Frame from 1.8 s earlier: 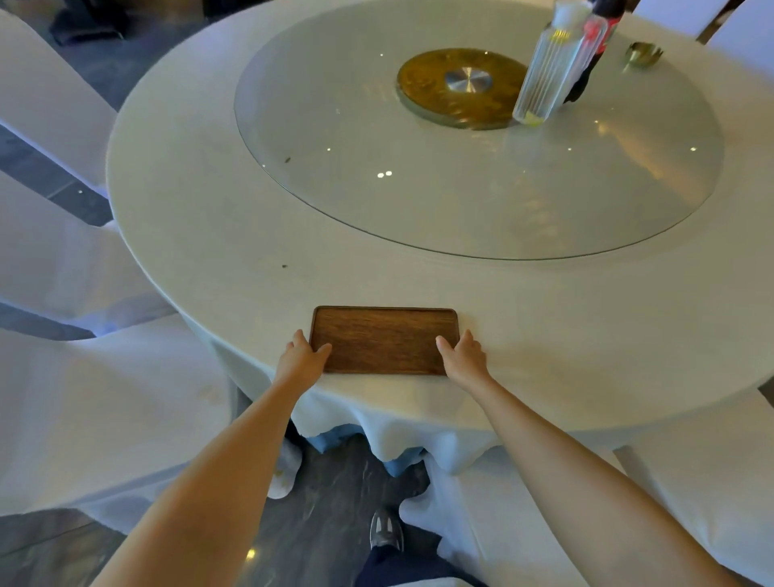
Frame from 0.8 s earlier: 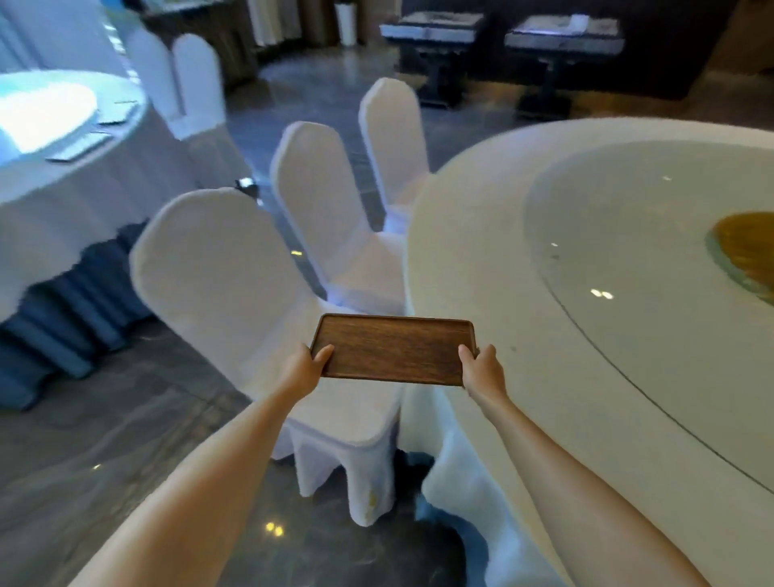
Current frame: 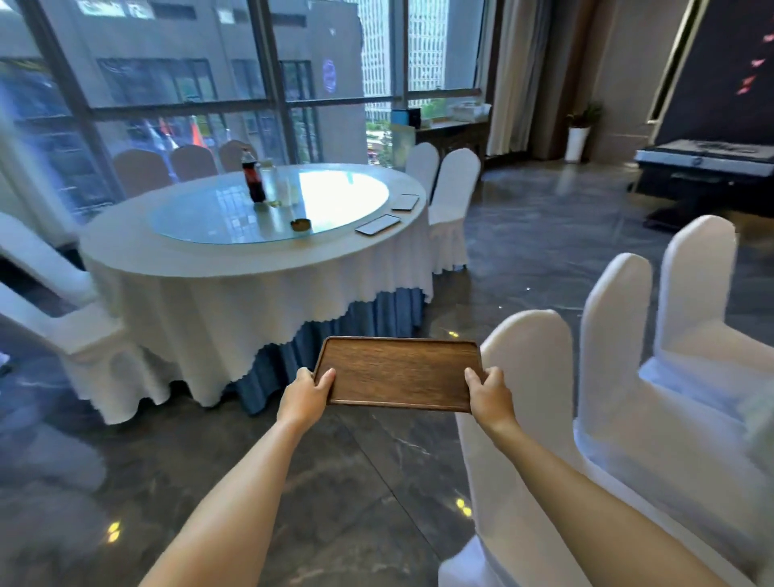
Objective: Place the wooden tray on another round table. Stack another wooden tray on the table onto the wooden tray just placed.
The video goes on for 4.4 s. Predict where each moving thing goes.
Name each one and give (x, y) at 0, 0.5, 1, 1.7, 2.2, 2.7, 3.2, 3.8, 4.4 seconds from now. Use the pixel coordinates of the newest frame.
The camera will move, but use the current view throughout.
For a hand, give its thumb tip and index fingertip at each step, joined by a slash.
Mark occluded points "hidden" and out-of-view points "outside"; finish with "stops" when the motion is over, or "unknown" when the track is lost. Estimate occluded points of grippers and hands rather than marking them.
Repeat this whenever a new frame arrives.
dark wooden tray: (400, 373) (345, 290) (388, 244) (391, 206) (379, 214) (378, 223) stops
left hand: (330, 368)/(317, 386) (298, 294)/(288, 309) (355, 242)/(348, 251) (367, 211)/(364, 219) (361, 223)/(360, 233) (361, 231)/(361, 240) (361, 231)/(364, 235) (360, 219)/(358, 227) (391, 205)/(388, 213)
right hand: (471, 367)/(479, 373) (390, 278)/(396, 287) (423, 243)/(425, 249) (414, 197)/(418, 202) (394, 201)/(396, 208) (390, 211)/(393, 217) (391, 214)/(393, 220) (392, 208)/(394, 211) (405, 189)/(406, 189)

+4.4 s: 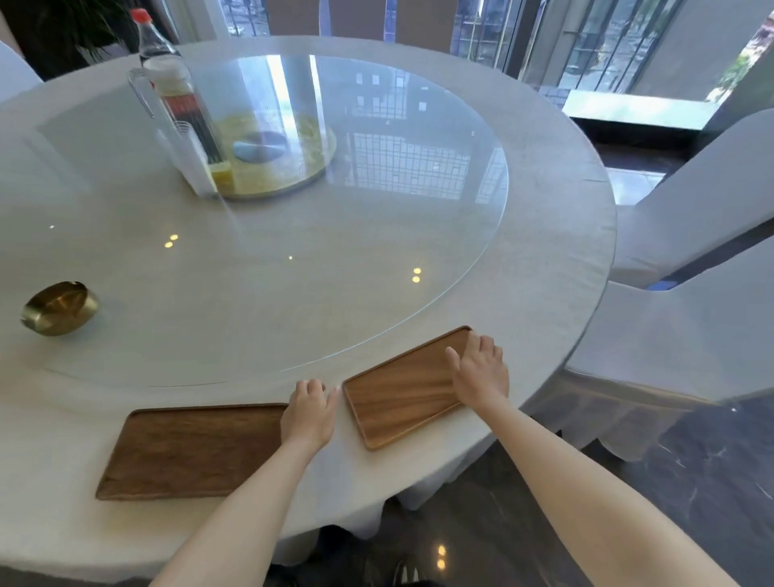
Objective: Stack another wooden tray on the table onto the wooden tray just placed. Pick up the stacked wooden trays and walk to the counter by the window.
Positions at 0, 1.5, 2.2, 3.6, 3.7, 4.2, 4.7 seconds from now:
light brown wooden tray with diagonal grain: (415, 387) (271, 350) (212, 433) (228, 440) (229, 440) (255, 438) (455, 452)
left hand: (334, 384)/(321, 393) (168, 340)/(163, 352) (96, 422)/(109, 430) (150, 441)/(129, 450) (155, 443)/(132, 451) (184, 431)/(161, 434) (401, 420)/(374, 408)
right hand: (451, 346)/(473, 332) (355, 331)/(359, 347) (280, 436)/(289, 443) (273, 442)/(300, 442) (275, 439)/(295, 452) (298, 447)/(310, 476) (531, 521)/(530, 555)

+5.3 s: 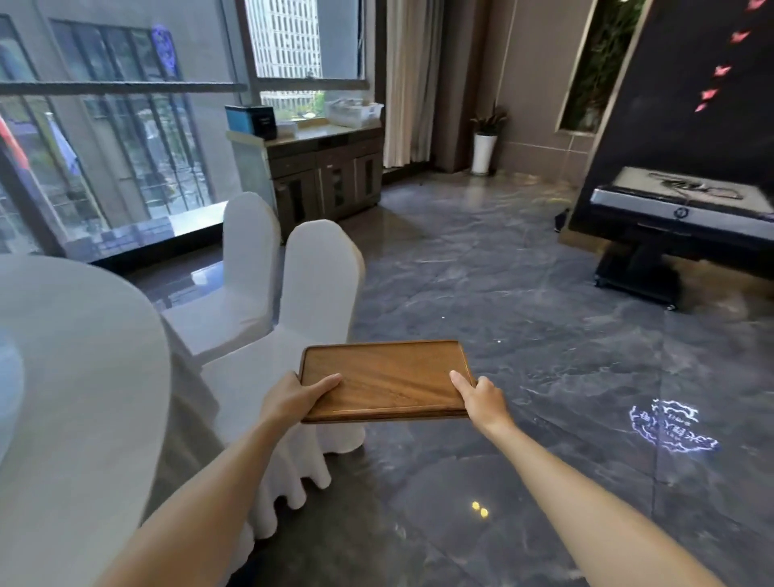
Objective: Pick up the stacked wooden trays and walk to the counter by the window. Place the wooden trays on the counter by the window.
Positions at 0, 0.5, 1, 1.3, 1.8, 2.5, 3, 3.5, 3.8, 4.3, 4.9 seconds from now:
light brown wooden tray with diagonal grain: (386, 380) (445, 274) (452, 218) (451, 188) (433, 168) (413, 142) (394, 132) (369, 122) (356, 124) (334, 122) (310, 125)
left hand: (344, 372)/(320, 393) (424, 258)/(402, 276) (431, 210)/(418, 221) (434, 184)/(425, 192) (422, 162)/(411, 172) (404, 138)/(397, 145) (386, 130)/(381, 135) (362, 119)/(356, 126) (350, 121)/(345, 128) (329, 120)/(324, 127) (304, 124)/(300, 130)
right hand: (453, 370)/(467, 389) (489, 271)/(497, 287) (483, 212)/(488, 228) (477, 182)/(482, 194) (452, 164)/(456, 174) (428, 138)/(430, 147) (406, 129)/(407, 136) (379, 118)/(381, 124) (365, 122)/(367, 127) (341, 119)/(344, 123) (318, 122)/(322, 124)

